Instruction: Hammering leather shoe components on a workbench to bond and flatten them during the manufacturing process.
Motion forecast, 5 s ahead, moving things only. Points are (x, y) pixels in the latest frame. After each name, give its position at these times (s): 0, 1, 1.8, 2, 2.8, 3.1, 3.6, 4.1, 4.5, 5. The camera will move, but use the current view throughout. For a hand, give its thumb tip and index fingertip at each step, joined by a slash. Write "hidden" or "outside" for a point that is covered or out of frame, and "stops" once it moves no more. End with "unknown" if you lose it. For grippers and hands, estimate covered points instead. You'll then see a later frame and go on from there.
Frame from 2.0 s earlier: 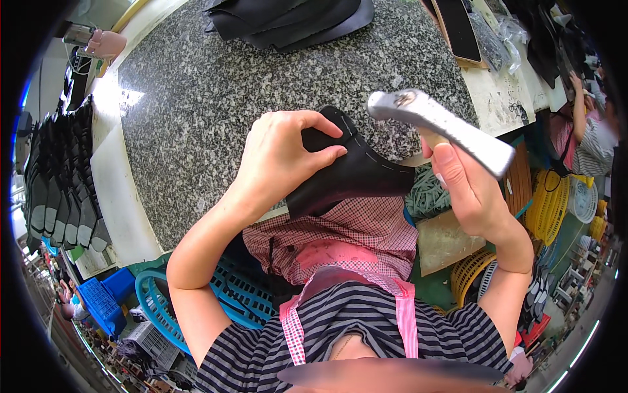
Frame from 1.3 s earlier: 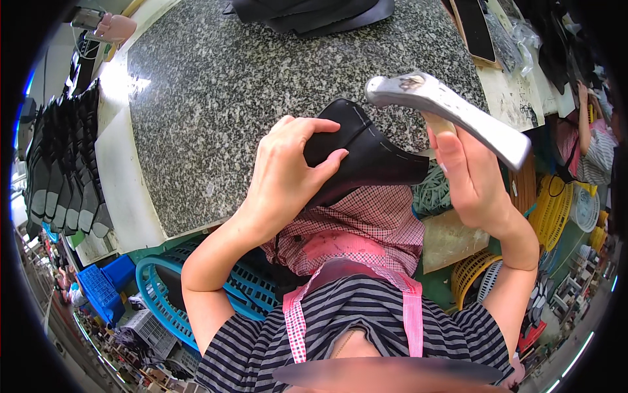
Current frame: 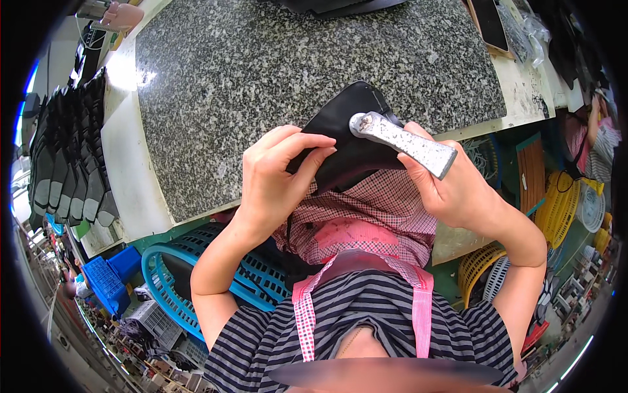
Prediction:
metal hammer with wooden handle: (400, 140) (397, 152) (380, 160) (424, 130) (430, 92) (428, 93) (440, 114) (439, 107) (416, 116) (410, 114)
black leather shoe upper: (351, 142) (346, 144) (350, 145) (357, 140) (391, 123) stops
left hand: (323, 151)/(325, 140) (318, 149)/(321, 137) (320, 141)/(321, 131) (325, 136)/(328, 126) (355, 125)/(356, 108) (347, 118)/(347, 102) (354, 120)/(348, 103) (352, 120)/(345, 105) (343, 113)/(343, 100) (345, 116)/(340, 94)
right hand: (409, 160)/(403, 140) (399, 164)/(395, 143) (403, 177)/(394, 148) (415, 158)/(401, 133) (430, 108)/(417, 105) (428, 111)/(417, 114) (439, 135)/(430, 115) (438, 136)/(431, 106) (413, 133)/(403, 115) (414, 130)/(402, 105)

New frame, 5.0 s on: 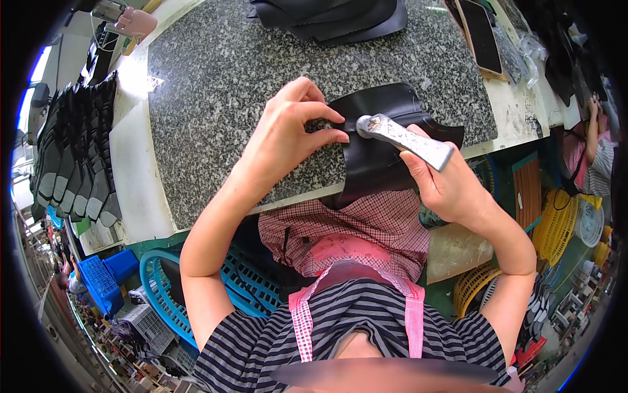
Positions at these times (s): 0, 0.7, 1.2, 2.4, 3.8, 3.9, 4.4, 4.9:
metal hammer with wooden handle: (402, 140) (393, 131) (402, 134) (452, 131) (279, 245) (280, 245) (290, 239) (307, 247)
black leather shoe upper: (383, 145) (384, 141) (388, 144) (366, 166) (271, 284) (273, 283) (272, 276) (317, 281)
left hand: (342, 139)/(338, 118) (349, 153)/(346, 111) (353, 156)/(347, 101) (333, 137)/(351, 150) (255, 289)/(265, 283) (261, 281)/(271, 275) (254, 266)/(265, 260) (313, 243)/(327, 248)
right hand: (405, 154)/(395, 130) (404, 152)/(397, 139) (394, 154)/(386, 134) (416, 140)/(432, 152) (288, 239)/(288, 236) (289, 240)/(289, 236) (301, 233)/(274, 222) (307, 271)/(305, 263)

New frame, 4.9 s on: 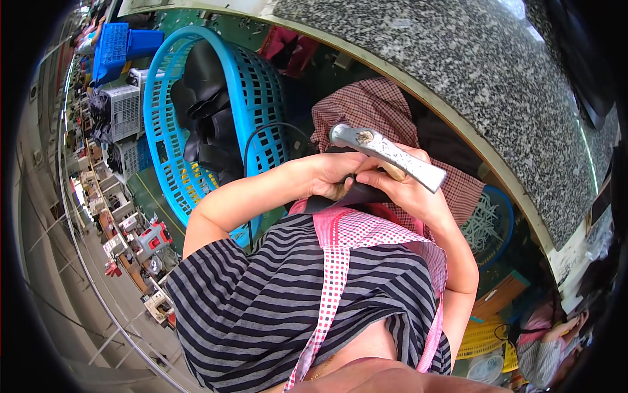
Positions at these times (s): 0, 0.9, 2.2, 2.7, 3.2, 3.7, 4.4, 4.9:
metal hammer with wooden handle: (386, 157) (377, 152) (527, 198) hidden (603, 115) hidden (534, 205) (563, 201)
left hand: (381, 157)/(386, 173) (370, 172)/(379, 173) (205, 72)/(157, 83) unknown
right hand: (362, 178)/(366, 169) (361, 173)/(355, 147) (517, 201)/(505, 195) (607, 136)/(595, 139) (599, 113)/(591, 121) unknown

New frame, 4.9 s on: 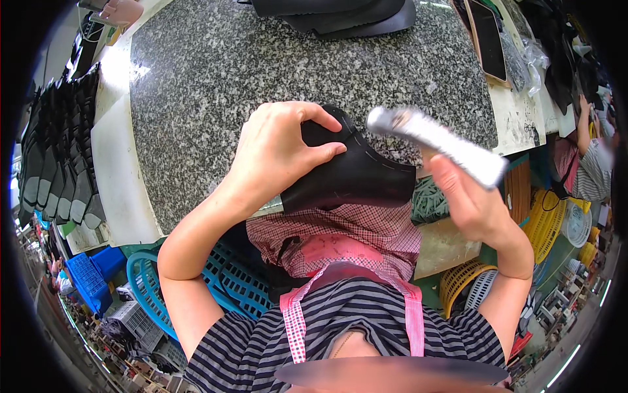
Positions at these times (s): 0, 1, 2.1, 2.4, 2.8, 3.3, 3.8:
metal hammer with wooden handle: (432, 140) (397, 134) (403, 156) (373, 175) (371, 166) (376, 168) (443, 131)
black leather shoe upper: (345, 171) (346, 168) (333, 167) (323, 167) (323, 170) (327, 168) (395, 140)
left hand: (337, 147)/(328, 127) (318, 164)/(313, 144) (304, 179)/(297, 169) (296, 190)/(296, 176) (291, 178)/(289, 162) (294, 180)/(289, 164) (356, 149)/(354, 141)
right hand: (430, 163)/(426, 161) (402, 161)/(389, 148) (390, 191)/(373, 169) (363, 197)/(362, 163) (378, 187)/(367, 172) (370, 198)/(355, 171) (431, 158)/(422, 136)

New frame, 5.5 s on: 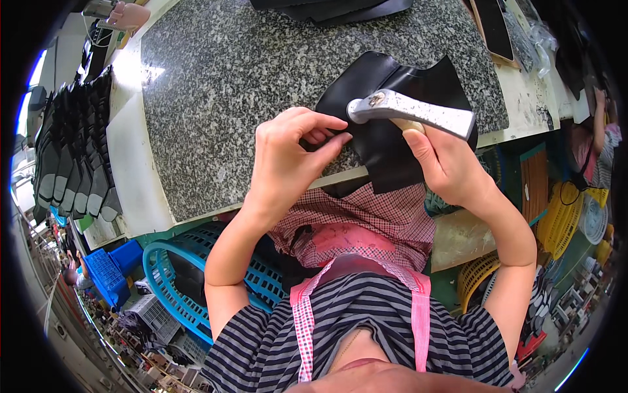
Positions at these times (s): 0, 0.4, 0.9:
metal hammer with wooden handle: (408, 114) (411, 115) (424, 120)
left hand: (344, 136)/(339, 122) (337, 131)/(334, 120) (336, 126)/(331, 114)
right hand: (406, 134)/(391, 121) (409, 134)/(391, 117) (416, 137)/(408, 122)

